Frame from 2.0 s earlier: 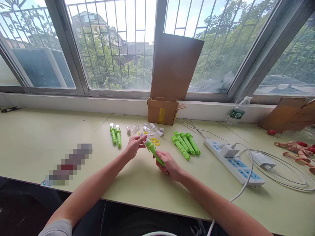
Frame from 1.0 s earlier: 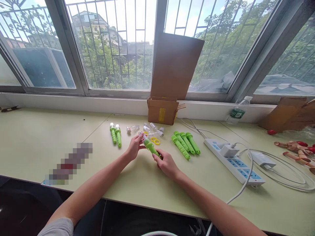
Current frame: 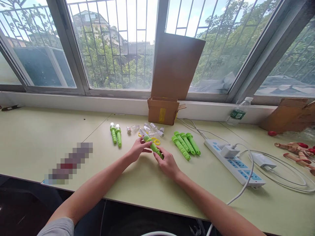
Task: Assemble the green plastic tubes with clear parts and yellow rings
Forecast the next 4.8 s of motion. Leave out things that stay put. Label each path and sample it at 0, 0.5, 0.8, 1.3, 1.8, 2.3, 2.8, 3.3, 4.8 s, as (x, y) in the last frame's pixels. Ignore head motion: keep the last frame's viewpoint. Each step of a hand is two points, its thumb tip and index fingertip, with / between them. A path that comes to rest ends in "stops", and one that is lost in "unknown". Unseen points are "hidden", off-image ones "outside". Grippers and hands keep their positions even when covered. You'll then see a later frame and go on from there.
green tube with clear cap: (153, 146) (134, 140) (127, 136) (125, 131) (126, 132) (129, 134) (127, 132) (127, 132) (125, 136)
left hand: (152, 142)/(152, 139) (137, 134)/(130, 127) (131, 133)/(126, 127) (128, 136)/(129, 130) (129, 139)/(129, 135) (137, 144)/(136, 142) (138, 142)/(134, 140) (136, 140)/(131, 139) (148, 145)/(145, 137)

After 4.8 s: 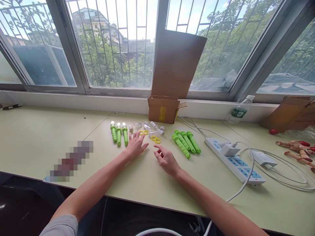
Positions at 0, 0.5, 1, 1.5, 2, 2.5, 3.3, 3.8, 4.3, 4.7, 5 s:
green plastic tube: (181, 146) (181, 146) (182, 146) (179, 146) (175, 147) (175, 147) (175, 148) (173, 147) (164, 148) (161, 148) (161, 147)
yellow ring: (157, 141) (157, 141) (157, 141) (157, 141) (157, 141) (157, 141) (154, 142) (151, 135) (151, 139) stops
left hand: (148, 144)/(146, 136) (149, 146)/(148, 137) (150, 147)/(148, 137) (151, 148)/(150, 139) (155, 152)/(155, 142) (158, 152)/(158, 142) (157, 152)/(156, 142) (155, 147)/(156, 136) (153, 143)/(153, 141) (152, 142)/(150, 142) (153, 143)/(150, 138)
right hand: (156, 152)/(153, 147) (158, 150)/(156, 144) (168, 147)/(169, 142) (166, 148)/(168, 141) (166, 151)/(166, 144) (165, 151)/(165, 145) (165, 151)/(166, 145) (165, 151)/(164, 144) (165, 151)/(162, 142) (162, 151)/(159, 144) (162, 151)/(158, 144)

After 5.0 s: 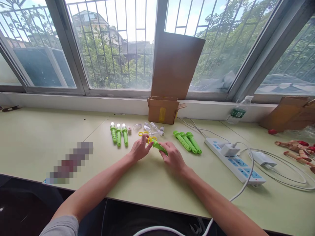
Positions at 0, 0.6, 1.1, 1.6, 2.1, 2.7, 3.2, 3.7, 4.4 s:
left hand: (153, 143)/(150, 139) (153, 142)/(152, 139) (153, 144)/(154, 139) (152, 144)/(154, 135) (153, 144)/(155, 135) (154, 145)/(156, 138) (155, 147)/(158, 140) (157, 150)/(154, 144) (157, 148)/(155, 146)

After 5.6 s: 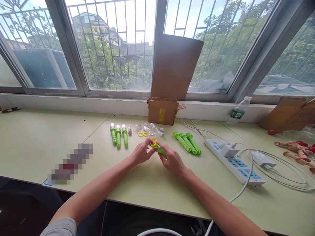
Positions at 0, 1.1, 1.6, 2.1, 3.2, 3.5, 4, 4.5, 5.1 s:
green plastic tube: (161, 151) (161, 151) (162, 150) (162, 150) (163, 149) (163, 150) (163, 151) (164, 155) (166, 158)

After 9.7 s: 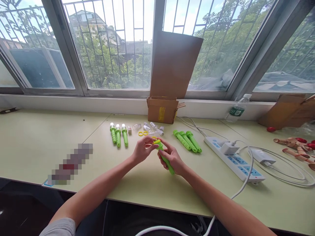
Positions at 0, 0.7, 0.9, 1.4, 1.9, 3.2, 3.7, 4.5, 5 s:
green plastic tube: (165, 159) (163, 152) (164, 157) (165, 158) (163, 150) (163, 149) (165, 157) (161, 148) (163, 151)
right hand: (159, 151)/(158, 138) (158, 151)/(158, 138) (159, 151)/(158, 138) (159, 151)/(158, 138) (159, 151)/(159, 137) (159, 151)/(159, 138) (160, 151)/(157, 139) (157, 151)/(156, 142) (159, 150)/(155, 149)

